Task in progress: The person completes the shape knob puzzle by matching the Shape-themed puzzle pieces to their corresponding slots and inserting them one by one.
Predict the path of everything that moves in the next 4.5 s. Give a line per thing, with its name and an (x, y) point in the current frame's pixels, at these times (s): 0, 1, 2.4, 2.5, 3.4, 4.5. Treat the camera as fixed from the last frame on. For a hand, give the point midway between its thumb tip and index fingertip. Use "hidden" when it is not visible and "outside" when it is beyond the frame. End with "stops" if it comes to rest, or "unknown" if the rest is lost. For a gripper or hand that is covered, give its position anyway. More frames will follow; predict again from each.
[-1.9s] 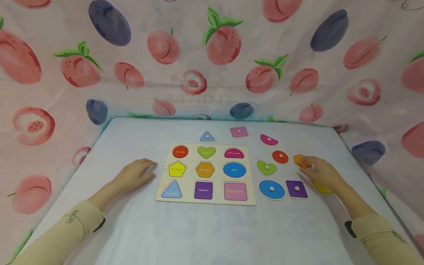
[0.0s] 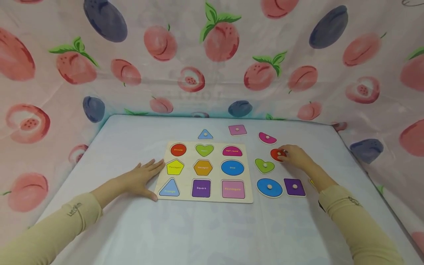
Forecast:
red circle puzzle piece: (278, 155) (277, 154) (235, 151) (232, 151) (201, 146) (177, 148)
right hand: (279, 155) (279, 153) (237, 151) (233, 150) (203, 145) (180, 147)

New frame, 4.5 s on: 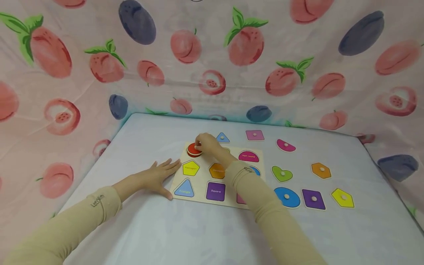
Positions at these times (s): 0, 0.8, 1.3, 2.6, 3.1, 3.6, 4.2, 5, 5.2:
right hand: (197, 148) (195, 150) (195, 149) (212, 149) (238, 149) (262, 157) (283, 167) (283, 172) (283, 173)

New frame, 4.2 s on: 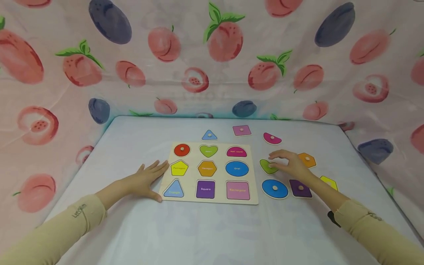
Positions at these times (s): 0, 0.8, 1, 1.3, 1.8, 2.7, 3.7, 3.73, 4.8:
green heart puzzle piece: (269, 166) (269, 167) (269, 167) (268, 167) (267, 166) (252, 159) (225, 155) (224, 155) (207, 150)
right hand: (270, 161) (270, 165) (270, 166) (271, 166) (270, 164) (255, 158) (227, 154) (226, 153) (208, 149)

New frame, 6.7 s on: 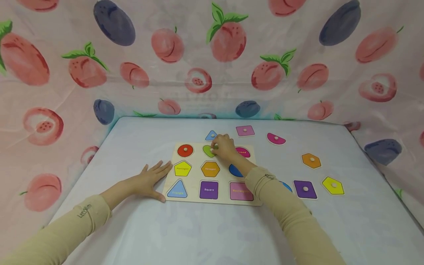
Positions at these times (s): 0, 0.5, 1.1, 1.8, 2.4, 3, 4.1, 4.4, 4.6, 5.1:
right hand: (212, 150) (212, 149) (221, 147) (237, 142) (257, 137) (278, 136) (278, 134) (277, 134) (276, 134) (270, 135)

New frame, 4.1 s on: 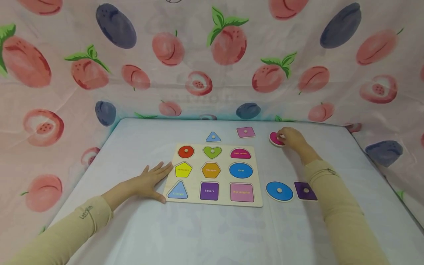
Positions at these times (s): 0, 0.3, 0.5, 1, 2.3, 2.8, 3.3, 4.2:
magenta semicircle puzzle piece: (277, 139) (276, 138) (275, 138) (270, 141) (246, 150) (239, 153) stops
right hand: (279, 138) (278, 138) (277, 138) (270, 139) (250, 150) (241, 154) stops

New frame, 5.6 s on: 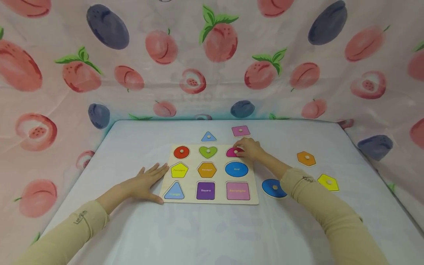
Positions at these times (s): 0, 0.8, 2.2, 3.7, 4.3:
right hand: (236, 151) (248, 154) (296, 177) (329, 183) (327, 183)

